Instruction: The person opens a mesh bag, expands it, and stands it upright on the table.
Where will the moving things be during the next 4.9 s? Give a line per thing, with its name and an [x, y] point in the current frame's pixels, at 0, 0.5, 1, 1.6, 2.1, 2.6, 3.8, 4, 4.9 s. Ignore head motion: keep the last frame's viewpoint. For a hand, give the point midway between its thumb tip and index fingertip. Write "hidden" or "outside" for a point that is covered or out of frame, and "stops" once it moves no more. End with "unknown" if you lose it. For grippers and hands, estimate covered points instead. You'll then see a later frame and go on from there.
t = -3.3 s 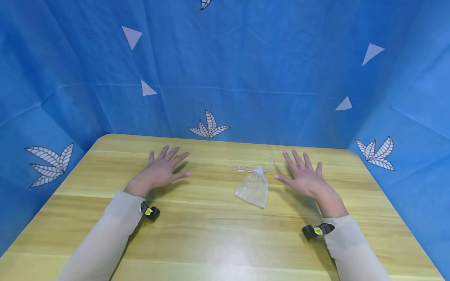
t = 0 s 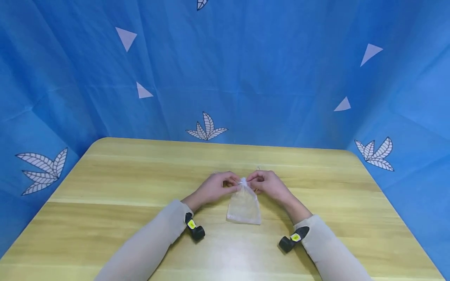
white mesh drawstring bag: [244, 204] [239, 200] [235, 200] [233, 199] [234, 197] [233, 198] [234, 193] stops
left hand: [242, 184] [238, 181] [238, 180] [238, 179] [237, 178] [237, 178] [234, 174] stops

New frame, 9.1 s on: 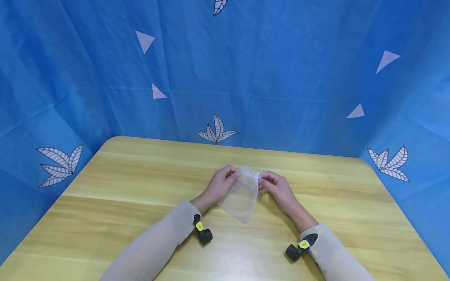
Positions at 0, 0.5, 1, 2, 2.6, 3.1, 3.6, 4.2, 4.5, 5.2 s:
right hand: [260, 181] [264, 179] [263, 178] [257, 180] [261, 178] [266, 175] [263, 176] [267, 174] [264, 176] [261, 177]

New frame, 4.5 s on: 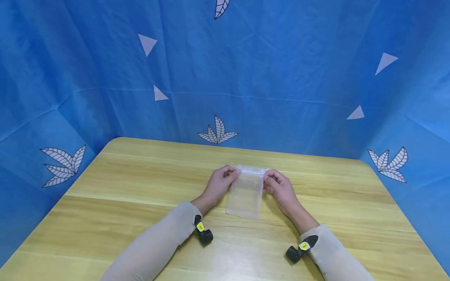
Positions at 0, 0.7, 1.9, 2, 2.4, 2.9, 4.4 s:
right hand: [264, 177] [262, 178] [266, 171] [270, 168] [265, 173] stops

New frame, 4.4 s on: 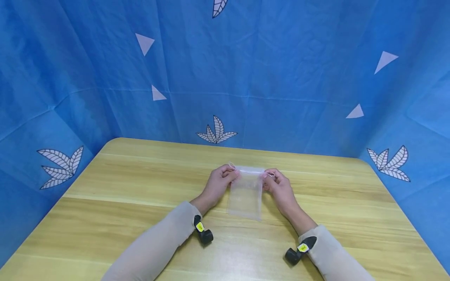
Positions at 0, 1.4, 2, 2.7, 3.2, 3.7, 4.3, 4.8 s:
white mesh drawstring bag: [247, 193] [251, 191] [249, 193] [244, 198] [253, 209] [251, 208] [250, 208] [248, 204]
left hand: [240, 171] [241, 171] [243, 173] [244, 169] [248, 183] [249, 183] [243, 183] [240, 181]
right hand: [263, 175] [265, 173] [262, 169] [261, 172] [258, 185] [259, 185] stops

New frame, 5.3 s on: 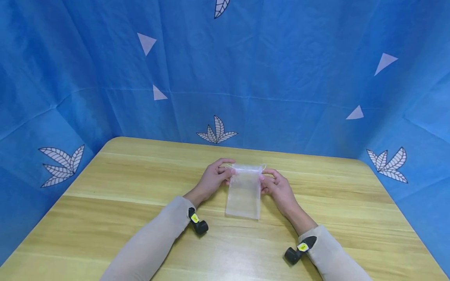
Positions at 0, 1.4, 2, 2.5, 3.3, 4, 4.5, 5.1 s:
white mesh drawstring bag: [245, 193] [251, 181] [248, 178] [252, 177] [250, 174] [253, 164] [257, 172] [254, 177]
left hand: [236, 166] [242, 180] [239, 174] [241, 178] [238, 169] [239, 155] [242, 162] [240, 163]
right hand: [261, 174] [267, 173] [262, 176] [266, 171] [265, 173] [269, 169] [272, 163] [270, 166]

